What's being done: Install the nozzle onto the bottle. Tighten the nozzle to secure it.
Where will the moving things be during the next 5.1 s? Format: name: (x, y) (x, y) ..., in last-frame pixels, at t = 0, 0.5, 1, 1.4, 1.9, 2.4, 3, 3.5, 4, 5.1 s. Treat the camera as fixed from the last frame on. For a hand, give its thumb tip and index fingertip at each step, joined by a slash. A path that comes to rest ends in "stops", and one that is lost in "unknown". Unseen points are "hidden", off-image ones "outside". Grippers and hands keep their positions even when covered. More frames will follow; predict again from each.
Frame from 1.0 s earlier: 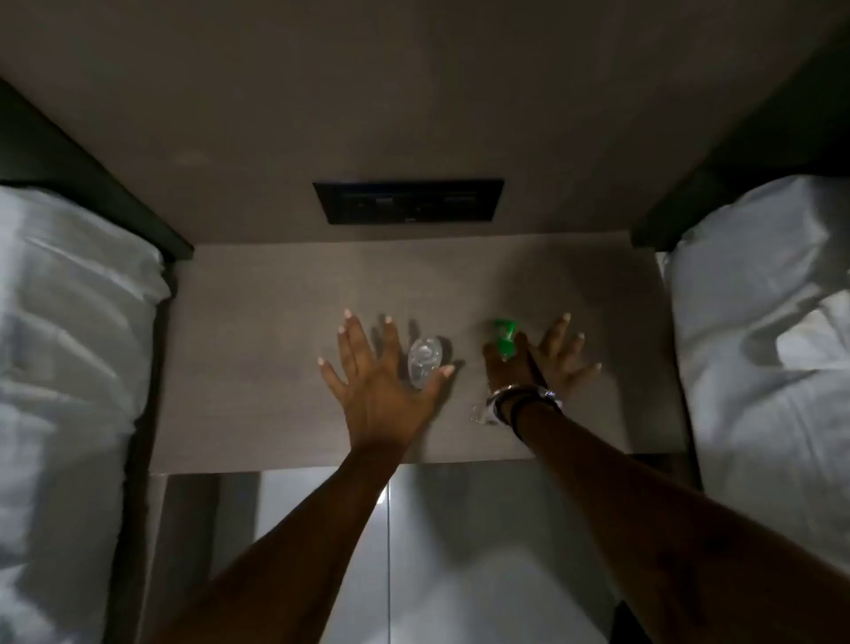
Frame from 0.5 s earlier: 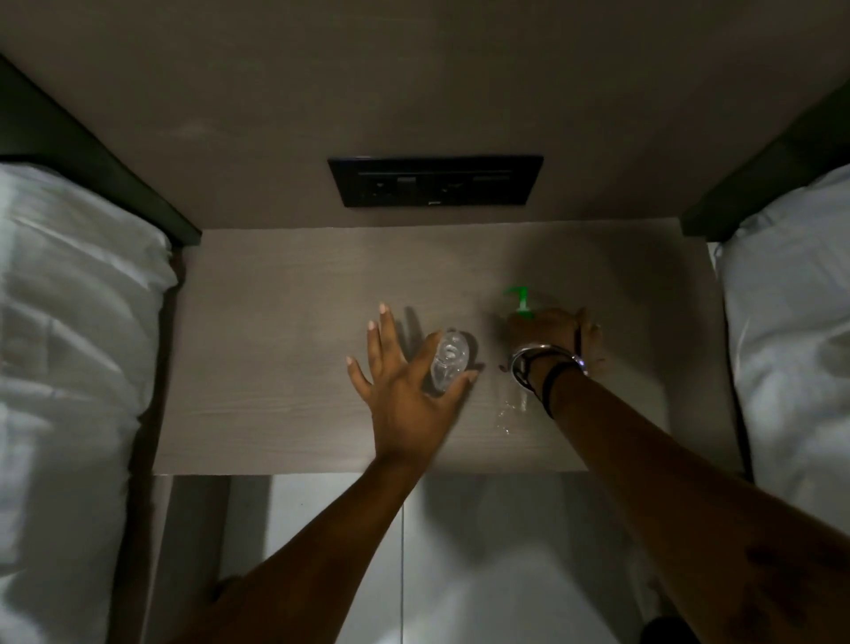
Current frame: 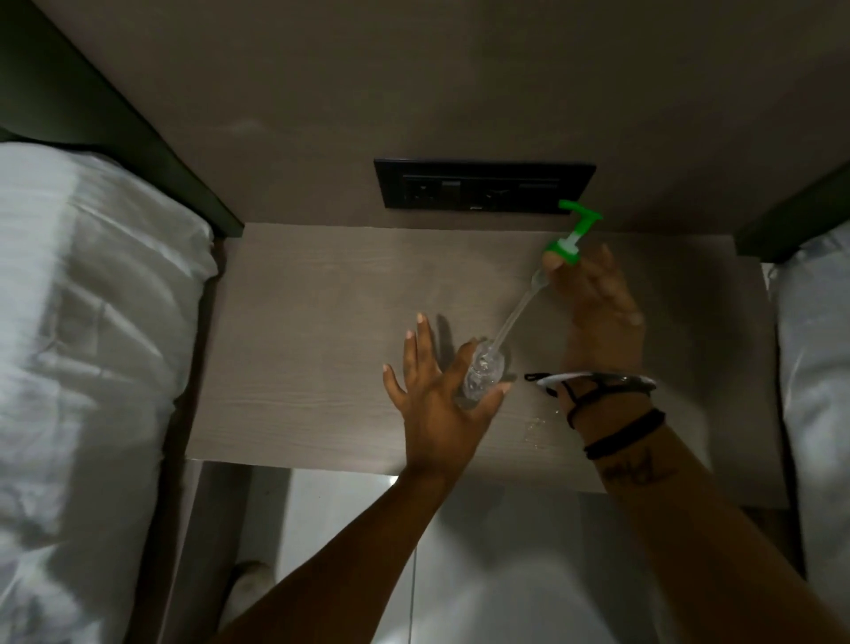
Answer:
green pump nozzle: (568, 240) (484, 357) (488, 360) (485, 351) (486, 350) (489, 355) (483, 353) (482, 341) (483, 335) (483, 350)
left hand: (507, 382)/(478, 338) (499, 383)/(481, 364) (492, 382)/(473, 368) (481, 375)/(467, 336) (497, 384)/(482, 369) (502, 380)/(474, 336) (490, 387)/(472, 373) (494, 378)/(473, 343) (489, 372)/(475, 347) (472, 385)/(472, 331)
right hand: (540, 259)/(552, 252) (478, 372)/(490, 342) (479, 384)/(482, 322) (458, 386)/(490, 311) (455, 373)/(483, 326) (474, 374)/(475, 335) (456, 379)/(483, 335) (463, 366)/(471, 335) (460, 376)/(495, 318) (482, 356)/(485, 327)

